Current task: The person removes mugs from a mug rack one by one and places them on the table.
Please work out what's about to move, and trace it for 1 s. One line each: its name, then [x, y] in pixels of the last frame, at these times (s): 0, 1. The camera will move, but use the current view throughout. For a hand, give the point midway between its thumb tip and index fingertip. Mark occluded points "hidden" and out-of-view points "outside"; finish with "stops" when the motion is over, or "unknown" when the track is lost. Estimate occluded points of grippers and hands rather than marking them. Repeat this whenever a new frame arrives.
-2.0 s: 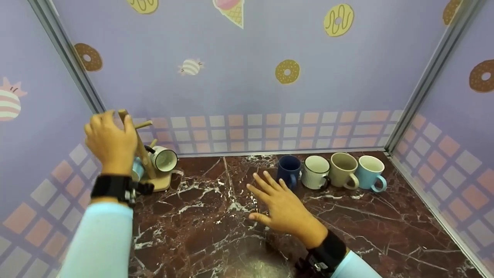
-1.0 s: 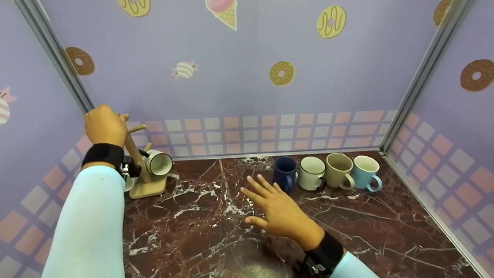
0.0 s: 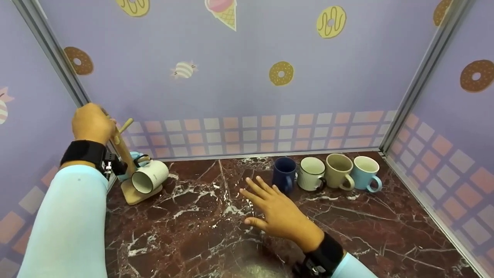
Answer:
light blue mug: [135, 161] [154, 159]
left hand: [112, 120] [119, 112]

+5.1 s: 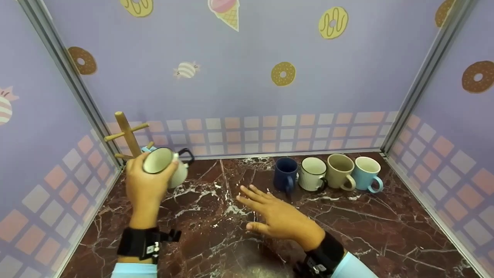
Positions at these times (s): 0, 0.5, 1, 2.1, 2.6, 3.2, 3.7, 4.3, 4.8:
white ribbed mug with black handle: [166, 168] [202, 167] [217, 177] [233, 186] [245, 175] [258, 172] stops
left hand: [161, 153] [201, 155] [219, 168] [235, 180] [227, 176] [238, 187] stops
right hand: [238, 208] [244, 198] [255, 187] [248, 196] [254, 184] [258, 182] [257, 183] [256, 183] [265, 181]

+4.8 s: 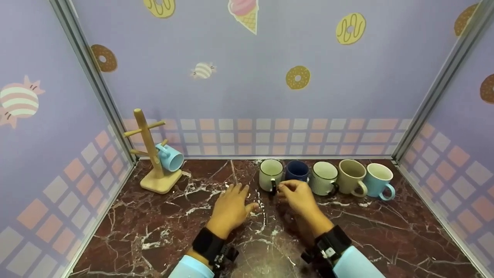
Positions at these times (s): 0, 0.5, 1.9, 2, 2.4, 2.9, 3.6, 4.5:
left hand: [250, 192] [239, 183] [192, 164] [187, 163] [159, 153] [133, 132] [142, 113] [142, 117]
right hand: [275, 183] [280, 179] [253, 204] [253, 204] [251, 204] [249, 209] unknown

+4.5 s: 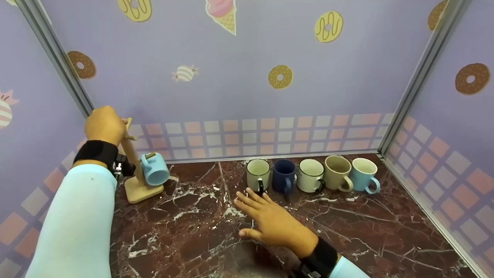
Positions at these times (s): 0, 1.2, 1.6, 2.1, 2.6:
wooden mug rack: [132, 158] [144, 154] stops
light blue mug: [155, 169] [156, 179] stops
left hand: [123, 123] [132, 113] stops

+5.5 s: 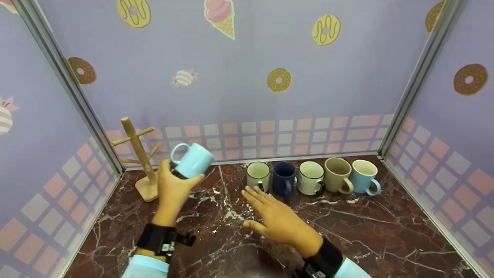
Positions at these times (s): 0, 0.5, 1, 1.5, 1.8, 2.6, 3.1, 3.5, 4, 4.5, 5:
light blue mug: [194, 161] [235, 165] [253, 173] [260, 180] [265, 181] [260, 183] [256, 179] [231, 166] [226, 166] [233, 172] [232, 174]
left hand: [187, 165] [227, 168] [244, 178] [250, 191] [258, 191] [245, 189] [241, 186] [226, 174] [224, 173] [231, 178] [232, 183]
right hand: [240, 203] [254, 182] [261, 176] [260, 179] [263, 179] [258, 183] [259, 181] [257, 183] [247, 198] [244, 205] [246, 204]

